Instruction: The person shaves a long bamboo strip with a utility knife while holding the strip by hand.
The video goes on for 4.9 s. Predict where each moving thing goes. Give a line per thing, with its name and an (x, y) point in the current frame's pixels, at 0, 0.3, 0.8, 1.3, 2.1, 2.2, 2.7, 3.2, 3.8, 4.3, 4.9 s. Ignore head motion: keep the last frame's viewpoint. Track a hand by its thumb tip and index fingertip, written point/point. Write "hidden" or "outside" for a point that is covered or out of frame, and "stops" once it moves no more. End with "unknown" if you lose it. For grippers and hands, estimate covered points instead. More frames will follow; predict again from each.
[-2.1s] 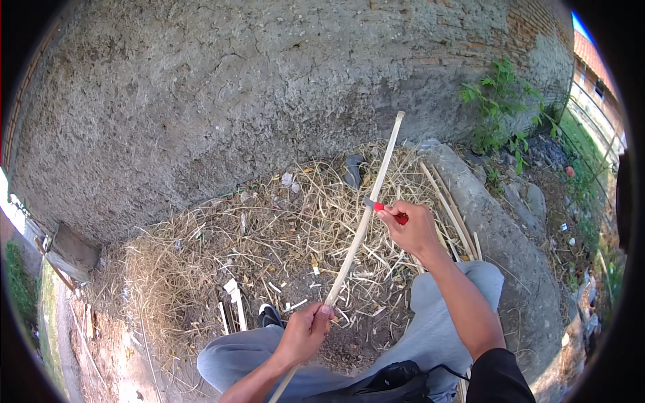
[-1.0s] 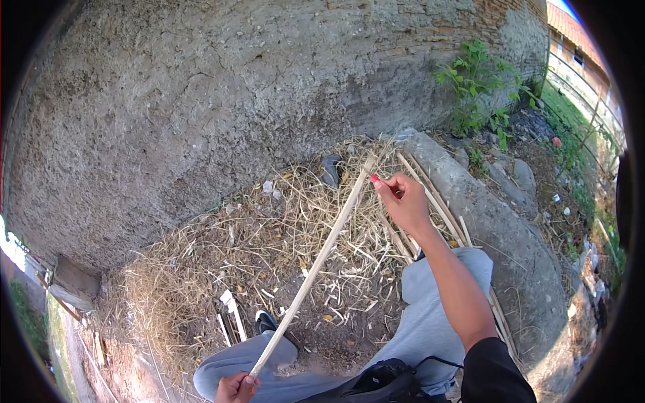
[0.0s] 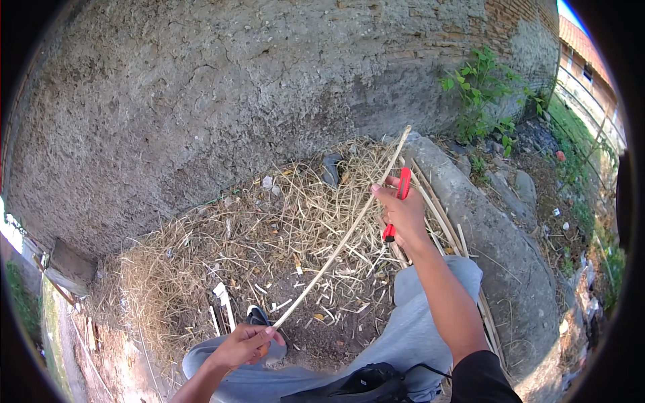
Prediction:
long bamboo strip: (315, 279) (325, 266) (307, 237) (312, 240) (305, 246) (303, 245) (303, 245) (300, 250) (306, 253) (301, 251) (300, 248)
red utility knife: (398, 201) (405, 191) (331, 255) (326, 272) (322, 266) (320, 265) (321, 259) (319, 259) (366, 215) (316, 275) (317, 275)
left hand: (271, 328)/(279, 345) (292, 321)/(299, 333) (295, 272)/(310, 276) (299, 278)/(307, 286) (300, 281)/(307, 290) (299, 280)/(305, 289) (296, 273)/(302, 284) (295, 275)/(305, 287) (291, 298)/(296, 308) (290, 291)/(297, 300) (293, 290)/(301, 300)
right hand: (374, 188)/(383, 180) (386, 181)/(391, 174) (326, 257)/(330, 245) (318, 276)/(325, 270) (314, 271)/(323, 268) (313, 270)/(321, 266) (312, 263)/(321, 261) (311, 263)/(322, 261) (358, 213)/(364, 216) (308, 281)/(316, 275) (310, 280)/(317, 276)

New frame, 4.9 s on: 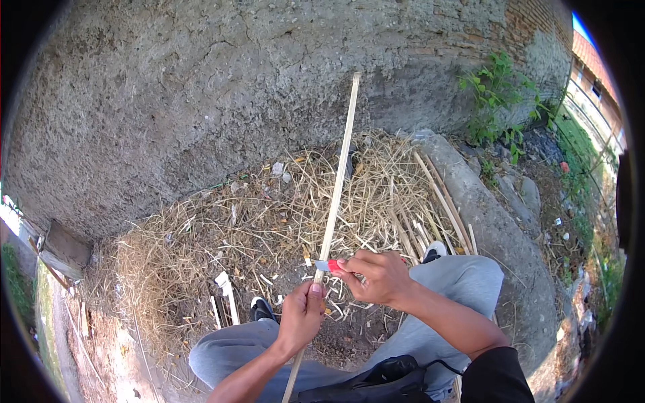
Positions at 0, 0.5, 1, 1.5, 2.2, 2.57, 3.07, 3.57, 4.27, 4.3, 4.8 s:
long bamboo strip: (328, 240) (323, 243) (325, 248) (324, 256) (329, 270) (340, 283) (342, 289) (322, 276) (329, 226) (329, 226) (338, 248)
red utility knife: (346, 269) (342, 264) (347, 252) (348, 248) (358, 230) (377, 220) (415, 187) (435, 192) (462, 178) (464, 178) (470, 180)
left hand: (318, 285)/(324, 296) (316, 287)/(324, 298) (319, 293)/(327, 303) (317, 298)/(325, 309) (320, 316)/(326, 327) (318, 345)/(321, 358) (292, 368)/(295, 379) (264, 351)/(271, 364) (266, 253)/(262, 251) (270, 253)/(266, 252) (280, 270)/(276, 265)
right hand: (339, 274)/(346, 270) (335, 269)/(342, 265) (338, 258)/(347, 254) (339, 253)/(347, 250) (347, 235)/(356, 233) (377, 216)/(382, 218) (410, 183)/(410, 190) (427, 162)/(422, 175) (478, 153)/(465, 145) (481, 154)/(468, 146) (487, 153)/(472, 145)

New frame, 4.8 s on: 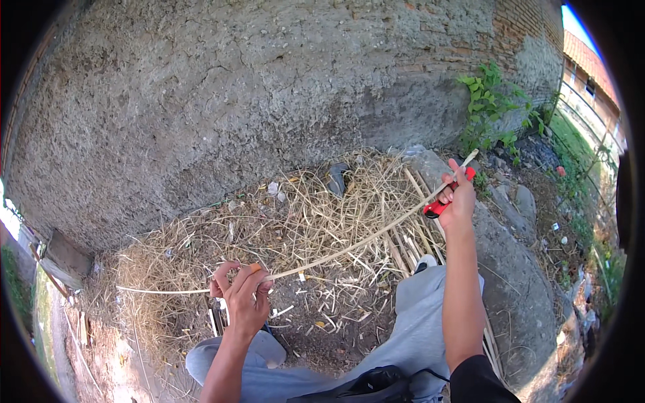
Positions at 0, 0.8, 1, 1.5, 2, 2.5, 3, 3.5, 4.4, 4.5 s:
long bamboo strip: (319, 261) (281, 236) (249, 249) (226, 241) (391, 123) (387, 127) (385, 131) (384, 128) (353, 133) (341, 134)
red utility knife: (450, 193) (441, 191) (398, 208) (355, 235) (375, 214) (371, 212) (371, 212) (372, 213) (351, 230) (351, 231)
left hand: (267, 281)/(264, 276) (228, 261)/(226, 256) (218, 260)/(218, 255) (217, 257)/(184, 256) (317, 277)/(299, 253) (311, 270)/(311, 256) (307, 269)/(310, 261) (338, 278)/(339, 275) (326, 257)/(331, 256) (326, 258)/(332, 258)
right hand: (464, 167)/(451, 160) (424, 173)/(423, 181) (380, 212)/(394, 202) (337, 249)/(345, 238) (350, 202)/(353, 214) (348, 198)/(350, 212) (346, 200)/(352, 216) (347, 200)/(348, 206) (326, 227)/(324, 232) (324, 229)/(324, 236)

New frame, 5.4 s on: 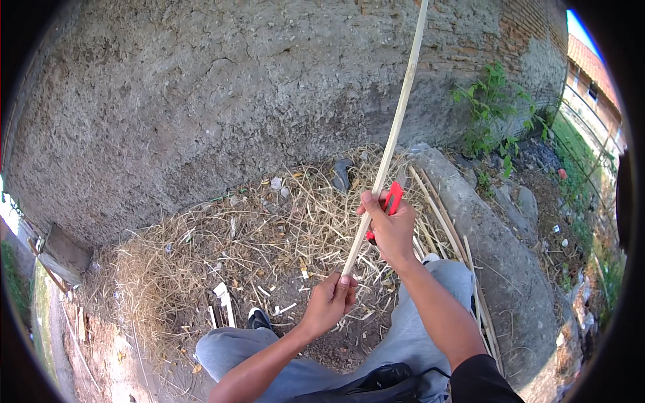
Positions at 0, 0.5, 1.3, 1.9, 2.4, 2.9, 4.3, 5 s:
long bamboo strip: (396, 126) (350, 135) (347, 140) (352, 142) (372, 161) (388, 194) (330, 175) (365, 186)
red utility knife: (388, 207) (368, 215) (341, 262) (344, 254) (370, 221) (427, 175) (343, 264) (398, 197)
left hand: (348, 278)/(354, 288) (323, 283)/(333, 296) (315, 283)/(322, 288) (320, 285)/(318, 293) (322, 303)/(318, 308) (302, 338)/(298, 342) (312, 320)/(319, 324) (290, 343)/(298, 351)
right hand: (367, 192)/(361, 204) (366, 213)/(370, 196) (332, 268)/(336, 257) (335, 260)/(341, 249) (363, 222)/(369, 219) (418, 173)/(426, 173) (335, 266)/(341, 261) (390, 194)/(398, 194)

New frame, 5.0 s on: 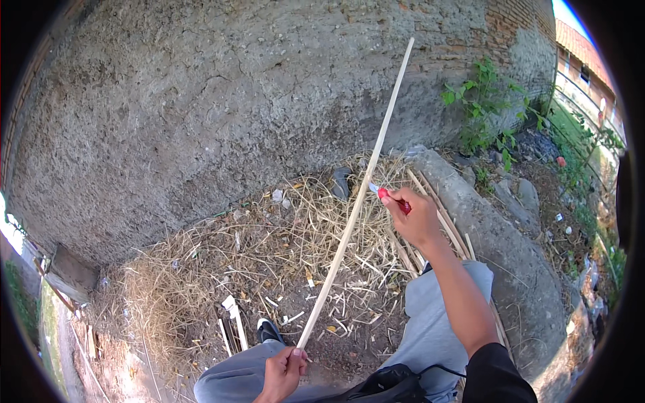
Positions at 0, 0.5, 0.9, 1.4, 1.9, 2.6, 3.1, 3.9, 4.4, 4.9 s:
long bamboo strip: (362, 193) (346, 206) (372, 184) (333, 189) (327, 186) (335, 186) (336, 185) (380, 204) (344, 191) (340, 194)
red utility knife: (394, 201) (378, 235) (386, 212) (358, 259) (347, 278) (350, 272) (350, 268) (411, 213) (355, 286) (354, 282)
left hand: (298, 349)/(306, 356) (316, 341)/(325, 352) (336, 314)/(347, 325) (318, 286)/(332, 295) (321, 289)/(332, 298) (322, 305)/(333, 317) (322, 308)/(331, 320) (322, 337)/(329, 348) (316, 320)/(326, 331) (318, 322)/(324, 334)
right hand: (386, 199)/(394, 199) (354, 228)/(358, 226) (364, 211)/(365, 214) (352, 265)/(356, 251) (339, 282)/(340, 272) (343, 274)/(346, 267) (344, 269)/(346, 263) (404, 197)/(399, 204) (348, 291)/(352, 283) (347, 287)/(350, 277)

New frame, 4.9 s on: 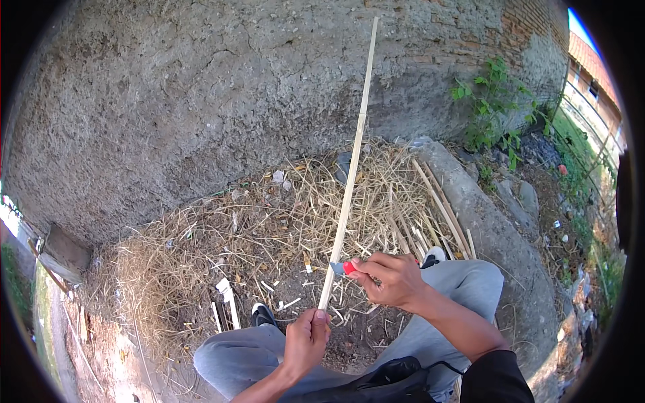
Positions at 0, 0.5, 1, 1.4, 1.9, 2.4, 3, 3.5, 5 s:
long bamboo strip: (352, 177) (353, 186) (394, 205) (353, 204) (384, 161) (403, 142) (416, 143) (410, 140) (376, 138)
red utility knife: (362, 271) (365, 255) (447, 184) (408, 221) (384, 223) (399, 195) (414, 184) (412, 179) (375, 224)
left hand: (321, 313)/(327, 324) (323, 319)/(327, 330) (321, 343)/(326, 353) (316, 319)/(326, 332) (334, 303)/(342, 314) (335, 281)/(342, 278) (313, 268)/(342, 280) (341, 285)/(349, 297) (337, 296)/(345, 301)
right hand: (354, 276)/(357, 266) (360, 257)/(361, 251) (446, 176)/(443, 183) (411, 198)/(398, 204) (362, 231)/(364, 222) (374, 204)/(376, 199) (392, 188)/(394, 181) (388, 185)/(393, 186) (360, 231)/(353, 227)

